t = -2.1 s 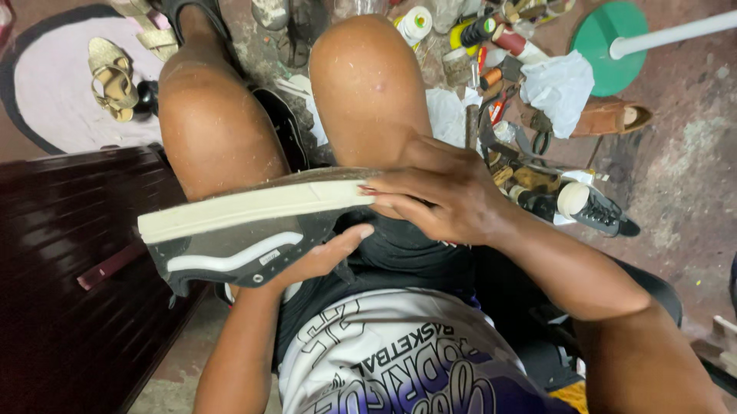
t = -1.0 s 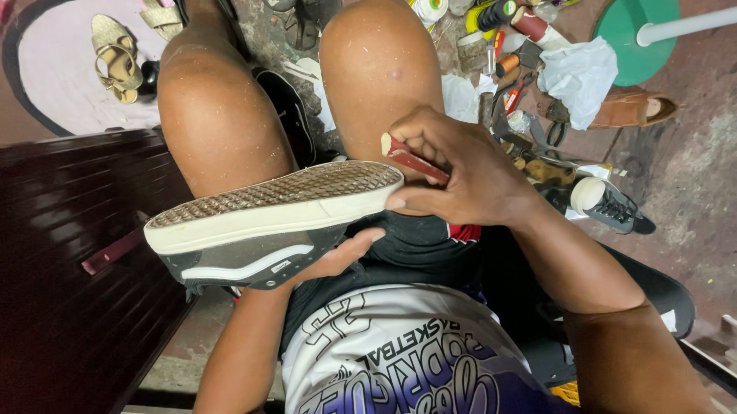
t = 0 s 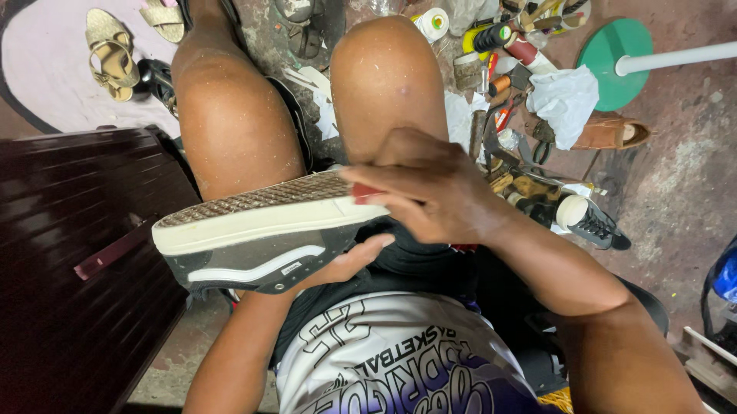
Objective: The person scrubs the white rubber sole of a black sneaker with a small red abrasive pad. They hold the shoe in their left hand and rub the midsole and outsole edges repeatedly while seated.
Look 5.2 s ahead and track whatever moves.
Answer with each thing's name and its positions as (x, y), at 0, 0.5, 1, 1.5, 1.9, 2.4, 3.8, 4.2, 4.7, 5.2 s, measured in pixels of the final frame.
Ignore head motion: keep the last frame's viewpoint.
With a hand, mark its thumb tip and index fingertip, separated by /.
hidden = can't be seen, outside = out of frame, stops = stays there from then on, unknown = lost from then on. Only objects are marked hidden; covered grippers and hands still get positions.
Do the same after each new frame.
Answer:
black sneaker with white sole: (274, 228) (274, 229) (270, 222) (269, 222) (269, 223) (270, 223) (269, 220) (267, 219) (276, 206) (283, 193)
small red abrasive pad: (368, 192) (355, 193) (355, 177) (371, 190) (365, 191) (381, 182) (341, 165) (327, 156) (379, 158) (390, 144)
left hand: (383, 244)/(372, 202) (383, 244)/(365, 215) (384, 240)/(364, 201) (382, 236)/(367, 206) (379, 236)/(364, 208) (383, 236)/(369, 197) (387, 235)/(366, 207) (383, 230)/(361, 188) (386, 229)/(379, 181) (392, 221)/(381, 168)
right hand: (364, 201)/(340, 166) (354, 201)/(329, 171) (359, 194)/(334, 158) (363, 196)/(337, 169) (354, 198)/(327, 167) (369, 195)/(345, 158) (339, 182)/(318, 150) (328, 166)/(311, 138) (389, 164)/(369, 131) (394, 154)/(381, 125)

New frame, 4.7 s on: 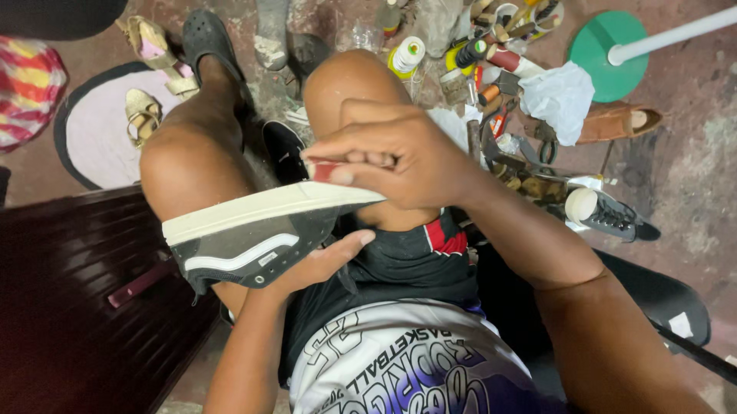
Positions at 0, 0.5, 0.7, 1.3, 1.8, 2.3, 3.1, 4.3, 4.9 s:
black sneaker with white sole: (263, 228) (266, 215) (264, 210) (277, 213) (281, 207) (279, 213) (279, 212) (278, 218) (284, 219)
small red abrasive pad: (327, 170) (341, 158) (365, 160) (425, 152) (428, 154) (367, 164) (406, 180) (405, 183) (396, 182)
right hand: (336, 174)/(314, 149) (347, 166)/(329, 142) (359, 167)/(340, 144) (394, 189)/(387, 151) (425, 159)/(399, 139) (366, 174)/(359, 154) (391, 182)/(386, 164) (387, 187)/(384, 172) (387, 188)/(380, 176)

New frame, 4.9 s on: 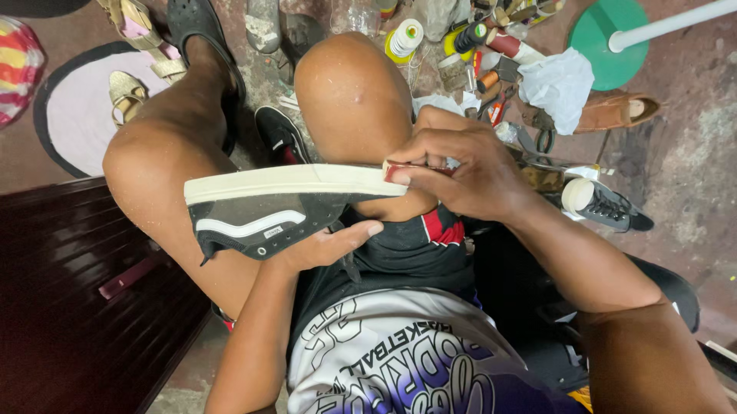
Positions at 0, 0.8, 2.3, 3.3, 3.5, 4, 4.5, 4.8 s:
black sneaker with white sole: (286, 207) (266, 209) (317, 190) (317, 207) (315, 209) (322, 215) (318, 230) (299, 221)
small red abrasive pad: (403, 170) (427, 110) (414, 139) (320, 95) (366, 159) (378, 185) (312, 165) (325, 192)
left hand: (375, 230)/(366, 180) (368, 224)/(358, 175) (361, 231)/(358, 180) (256, 187)/(315, 155) (241, 190)/(303, 156) (235, 194)/(289, 156) (226, 210)/(286, 174) (209, 220)/(274, 171)
right hand: (393, 177)/(386, 164) (378, 174)/(383, 101) (398, 144)/(388, 131) (315, 114)/(326, 111) (351, 150)/(356, 143) (372, 175)/(381, 165) (294, 169)/(301, 159) (312, 197)/(326, 180)

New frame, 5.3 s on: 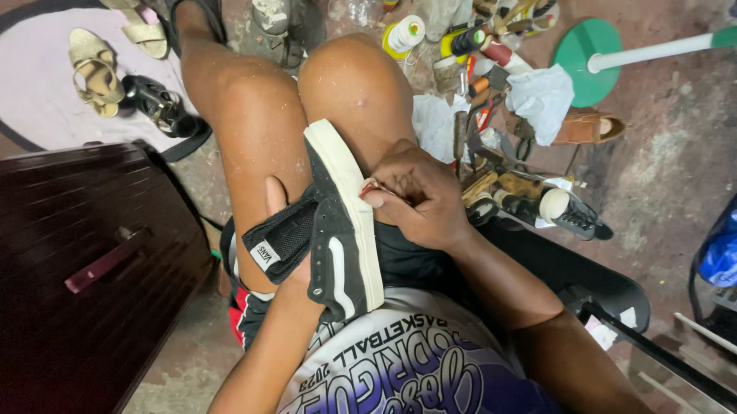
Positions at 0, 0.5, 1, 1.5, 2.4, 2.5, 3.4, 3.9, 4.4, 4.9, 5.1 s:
small red abrasive pad: (374, 189) (349, 189) (353, 159) (365, 195) (338, 171) (320, 144) (352, 165) (322, 168) (369, 202) (357, 212) (368, 209)
left hand: (265, 185)/(332, 168) (255, 188)/(322, 173) (255, 192)/(318, 174) (254, 192)/(321, 174) (245, 197)/(310, 172) (253, 198)/(314, 175) (251, 201)/(313, 174) (246, 197)/(316, 179) (239, 202)/(314, 180) (242, 201)/(309, 180) (242, 207)/(311, 182)
right hand: (361, 197)/(374, 180) (336, 201)/(351, 185) (339, 165)/(351, 149) (356, 203)/(361, 183) (328, 172)/(339, 160) (316, 155)/(328, 148) (339, 163)/(344, 152) (332, 176)/(341, 159) (350, 207)/(359, 186) (354, 220)/(354, 197) (354, 213)/(354, 191)

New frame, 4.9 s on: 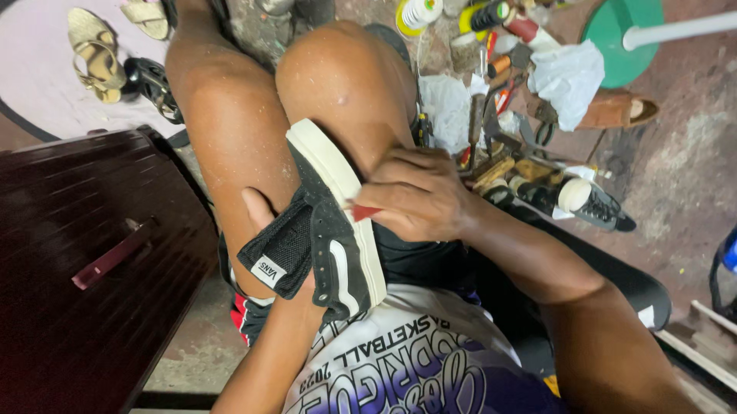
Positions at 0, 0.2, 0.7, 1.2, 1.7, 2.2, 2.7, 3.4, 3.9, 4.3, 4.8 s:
black sneaker with white sole: (332, 223) (330, 220) (324, 219) (333, 220) (335, 220) (330, 219) (329, 220) (331, 221) (325, 220) (342, 181) (364, 204)
small red abrasive pad: (364, 212) (376, 210) (407, 200) (386, 190) (391, 206) (378, 200) (378, 199) (370, 188) (442, 185) (400, 94) (423, 41)
left hand: (241, 192)/(312, 170) (241, 198)/(315, 172) (234, 200)/(309, 167) (242, 198)/(324, 171) (243, 192)/(320, 159) (238, 191)/(320, 165) (237, 200)/(312, 165) (240, 195)/(327, 175) (235, 202)/(321, 171) (293, 158)/(345, 147) (318, 214)/(359, 174)
right hand: (361, 218)/(362, 198) (361, 211)/(362, 191) (388, 204)/(393, 191) (360, 183)/(367, 165) (365, 200)/(373, 183) (367, 201)/(378, 186) (360, 196)/(368, 182) (338, 185)/(349, 167) (436, 160)/(434, 146) (401, 105)/(403, 90) outside

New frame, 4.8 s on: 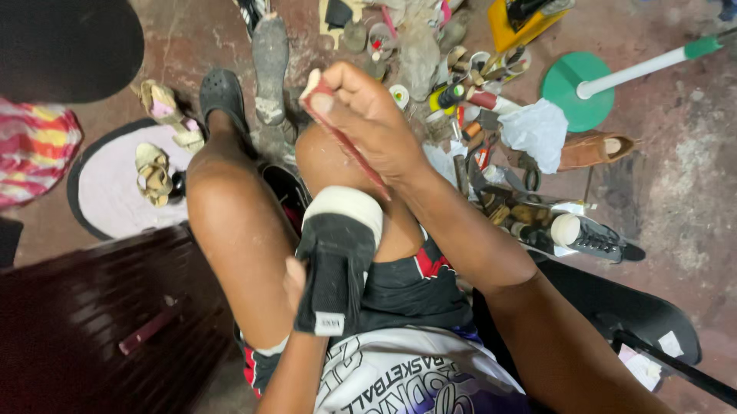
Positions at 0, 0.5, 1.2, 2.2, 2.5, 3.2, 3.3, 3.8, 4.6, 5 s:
black sneaker with white sole: (337, 255) (317, 239) (290, 256) (281, 265) (281, 263) (291, 261) (292, 262) (288, 265) stops
small red abrasive pad: (337, 129) (400, 200) (395, 167) (348, 212) (370, 214) (367, 223) (353, 227) (325, 234) (411, 188) (392, 197)
left hand: (296, 267)/(333, 232) (347, 275)/(343, 232) (366, 277)/(346, 227) (362, 277)/(344, 234) (364, 276)/(348, 228) (370, 272)/(344, 223) (371, 271)/(346, 229) (371, 268)/(346, 237) (368, 273)/(346, 226) (366, 273)/(346, 232)
right hand: (327, 105)/(320, 105) (388, 191)/(386, 191) (370, 227)/(364, 157) (344, 225)/(335, 205) (357, 225)/(346, 205) (350, 241)/(341, 224) (341, 238)/(331, 224) (334, 240)/(321, 228) (399, 210)/(404, 185) (383, 185)/(359, 195)

